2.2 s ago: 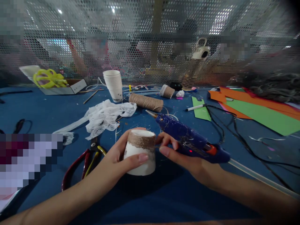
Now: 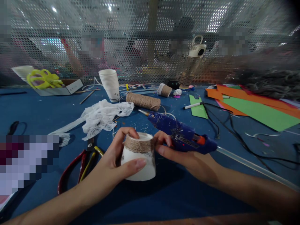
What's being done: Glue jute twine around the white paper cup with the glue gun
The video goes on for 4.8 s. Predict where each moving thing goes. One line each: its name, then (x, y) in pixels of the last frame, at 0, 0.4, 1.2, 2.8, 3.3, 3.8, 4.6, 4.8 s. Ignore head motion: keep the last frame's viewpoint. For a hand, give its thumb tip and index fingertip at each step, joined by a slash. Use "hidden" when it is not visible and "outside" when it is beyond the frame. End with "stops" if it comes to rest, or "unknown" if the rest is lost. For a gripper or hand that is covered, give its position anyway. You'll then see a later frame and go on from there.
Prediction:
white paper cup with jute twine band: (139, 156) (139, 156) (138, 152) (145, 140) (144, 141) (141, 148) (126, 142) (126, 141)
blue hot glue gun: (182, 133) (181, 133) (181, 135) (188, 132) (186, 133) (180, 147) (186, 138) (190, 136)
left hand: (147, 157)/(135, 141) (147, 158)/(135, 142) (144, 149)/(139, 129) unknown
right hand: (155, 147)/(165, 149) (155, 147)/(167, 149) (153, 149)/(167, 147) (155, 149)/(155, 139) (154, 156)/(163, 144) (154, 174)/(153, 136) (161, 148)/(162, 139) (160, 145)/(169, 143)

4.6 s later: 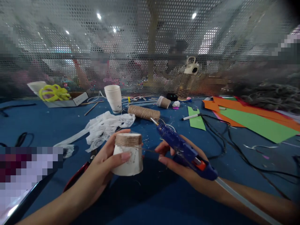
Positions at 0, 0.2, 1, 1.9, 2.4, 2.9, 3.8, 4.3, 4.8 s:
blue hot glue gun: (185, 151) (188, 148) (192, 161) (191, 159) (191, 162) (190, 165) stops
right hand: (161, 161)/(163, 151) (161, 158)/(169, 155) (165, 168)/(176, 176) (170, 165)/(178, 175) (171, 165)/(177, 175) (170, 167)/(185, 174) (171, 169)/(185, 174) (172, 166)/(184, 173) (173, 167)/(185, 174)

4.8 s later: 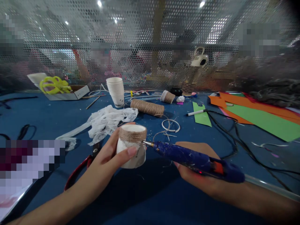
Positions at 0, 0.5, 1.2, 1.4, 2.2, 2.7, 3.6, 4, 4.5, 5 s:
white paper cup with jute twine band: (132, 146) (130, 146) (131, 145) (136, 149) (139, 158) (139, 160) (140, 161) stops
blue hot glue gun: (197, 161) (198, 159) (200, 149) (199, 144) (192, 139) (188, 138) (184, 139) stops
left hand: (133, 143)/(135, 127) (133, 142)/(134, 124) (135, 137)/(137, 127) (140, 142)/(142, 133) (150, 151)/(140, 137) (150, 156)/(139, 140) (150, 158)/(141, 141) (152, 159)/(141, 141) (150, 160)/(143, 141) (151, 162)/(143, 142)
right hand: (177, 162)/(191, 170) (177, 161)/(189, 171) (174, 153)/(193, 167) (169, 151)/(182, 158) (163, 152)/(176, 161) (163, 153)/(174, 159) (159, 152)/(173, 157) (159, 151)/(171, 158) (157, 156)/(170, 157) (158, 154)/(170, 158)

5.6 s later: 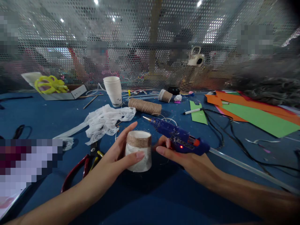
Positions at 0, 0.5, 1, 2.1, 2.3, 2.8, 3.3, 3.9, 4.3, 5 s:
white paper cup with jute twine band: (139, 151) (136, 150) (128, 142) (130, 141) (130, 142) (130, 141) (129, 140) (131, 141) (130, 141) (129, 143)
blue hot glue gun: (180, 136) (181, 136) (185, 153) (191, 166) (191, 166) (191, 165) (190, 163) stops
left hand: (144, 148)/(135, 124) (144, 146)/(136, 128) (137, 140)/(128, 122) (136, 144)/(130, 123) (136, 144)/(130, 123) (136, 143)/(129, 122) (136, 143)/(129, 122) (136, 144)/(129, 122) (136, 143)/(129, 122) (135, 144)/(129, 125)
right hand: (157, 147)/(168, 153) (158, 145)/(167, 149) (159, 159)/(171, 157) (170, 166)/(183, 168) (169, 165)/(183, 167) (172, 163)/(183, 166) stops

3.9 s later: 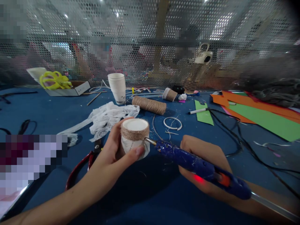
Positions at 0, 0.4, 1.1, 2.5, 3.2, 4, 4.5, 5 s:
white paper cup with jute twine band: (135, 139) (135, 139) (134, 141) (134, 142) (137, 142) (137, 149) (138, 149) (138, 151)
blue hot glue gun: (198, 166) (197, 166) (195, 165) (194, 137) (180, 131) (180, 127) (181, 128) (184, 126)
left hand: (141, 142)/(133, 120) (141, 142)/(133, 120) (140, 142)/(134, 123) (140, 142)/(139, 129) (143, 140)/(135, 126) (144, 146)/(136, 130) (145, 146)/(137, 131) (147, 149)/(135, 136)
right hand: (177, 163)/(191, 166) (178, 162)/(191, 166) (176, 161)/(191, 166) (168, 143)/(179, 149) (155, 145)/(166, 150) (158, 145)/(171, 146) (157, 145)/(171, 144) (159, 140)/(174, 145)

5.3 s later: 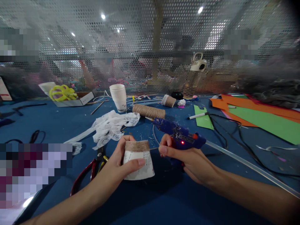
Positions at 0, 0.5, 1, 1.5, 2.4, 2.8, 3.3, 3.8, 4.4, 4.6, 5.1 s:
white paper cup with jute twine band: (138, 160) (138, 162) (138, 163) (138, 163) (138, 163) (139, 165) (138, 165) (135, 165) (136, 169) (137, 169) (141, 166)
blue hot glue gun: (180, 134) (179, 133) (179, 134) (179, 134) (175, 136) (176, 135) (177, 136) (175, 142) (172, 143) (171, 144) (172, 141)
left hand: (146, 158)/(134, 145) (148, 160)/(135, 146) (147, 160)/(136, 147) (146, 162)/(136, 146) (147, 163)/(136, 145) (149, 165)/(137, 147) (148, 163)/(136, 147) (143, 158)/(134, 146) (146, 163)/(137, 149) (147, 164)/(138, 150) (146, 157)/(143, 146)
right hand: (157, 149)/(171, 150) (157, 147)/(171, 150) (157, 147)/(172, 150) (157, 148)/(171, 149) (155, 150)/(167, 152) (156, 149)/(167, 150) (156, 150)/(168, 151) (154, 156)/(164, 158) (153, 155)/(161, 157) (154, 156)/(162, 157) (154, 153)/(159, 155)

